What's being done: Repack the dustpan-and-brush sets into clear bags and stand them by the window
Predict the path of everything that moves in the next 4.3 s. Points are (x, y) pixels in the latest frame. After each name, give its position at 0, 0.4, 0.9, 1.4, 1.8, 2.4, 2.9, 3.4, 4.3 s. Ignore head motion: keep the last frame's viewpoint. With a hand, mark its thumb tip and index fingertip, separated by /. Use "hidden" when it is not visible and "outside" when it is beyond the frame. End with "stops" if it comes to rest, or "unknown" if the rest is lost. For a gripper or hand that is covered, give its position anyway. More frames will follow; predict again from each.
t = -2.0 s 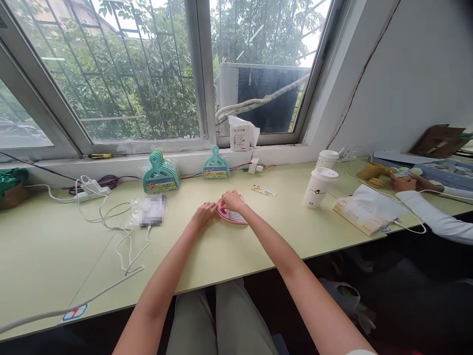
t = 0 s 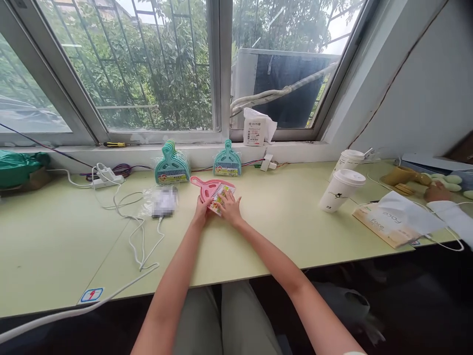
pink dustpan-and-brush set: (214, 192) (215, 195) (218, 197) (220, 197) (227, 200) (222, 201) (219, 196) (221, 194) (222, 189)
yellow-green paper label: (220, 200) (225, 202) (225, 202) (228, 201) (235, 202) (230, 203) (227, 203) (229, 200) (229, 196)
clear plastic bag: (157, 201) (157, 201) (157, 205) (178, 199) (191, 201) (198, 200) (198, 186) (201, 183) (214, 185)
left hand: (214, 197)/(209, 190) (218, 202)/(211, 190) (177, 197)/(174, 194) (193, 201)/(196, 197) (192, 203)/(197, 197) (193, 199)/(196, 195) (191, 193)/(172, 190) (197, 196)/(189, 187) (213, 199)/(213, 190)
right hand: (216, 204)/(216, 195) (225, 199)/(231, 192) (226, 201)/(229, 197) (229, 200)/(231, 195) (237, 201)/(237, 195) (231, 203)/(233, 198) (228, 201)/(230, 196) (230, 199)/(233, 194) (230, 197)/(233, 194)

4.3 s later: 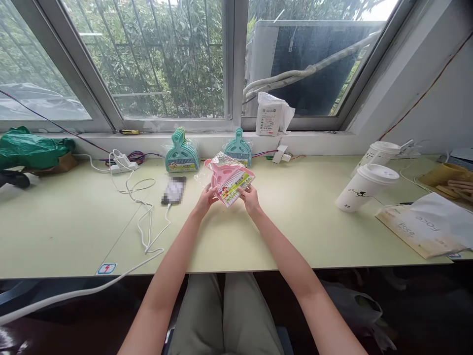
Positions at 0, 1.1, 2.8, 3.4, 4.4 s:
pink dustpan-and-brush set: (229, 178) (232, 179) (229, 184) (234, 158) (236, 148)
yellow-green paper label: (236, 186) (236, 187) (230, 194) (233, 168) (236, 155)
clear plastic bag: (220, 174) (230, 179) (229, 185) (234, 159) (236, 149)
left hand: (219, 188)/(220, 179) (228, 192)/(225, 183) unknown
right hand: (237, 187)/(241, 184) (239, 186)/(242, 183) (243, 191)/(245, 183) (247, 169)/(248, 164) (247, 154)/(253, 152)

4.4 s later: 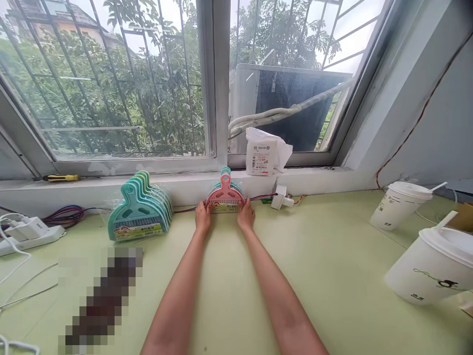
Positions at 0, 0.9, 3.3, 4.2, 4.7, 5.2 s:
pink dustpan-and-brush set: (225, 196) (224, 196) (229, 207) stops
yellow-green paper label: (225, 206) (224, 206) (230, 220) stops
clear plastic bag: (225, 197) (224, 197) (229, 207) stops
bagged teal dustpan-and-brush set: (136, 214) (136, 214) (218, 259) (236, 270) (226, 284) (219, 311)
left hand: (209, 203)/(209, 202) (207, 202)/(204, 202) (201, 276)/(196, 264) (223, 325)/(218, 287) (176, 283)/(187, 278) (192, 284)/(186, 287)
right hand: (241, 202)/(248, 197) (242, 200)/(249, 197) (261, 323)/(244, 316) (256, 301)/(262, 286) (248, 318)/(249, 289) (247, 344)/(242, 304)

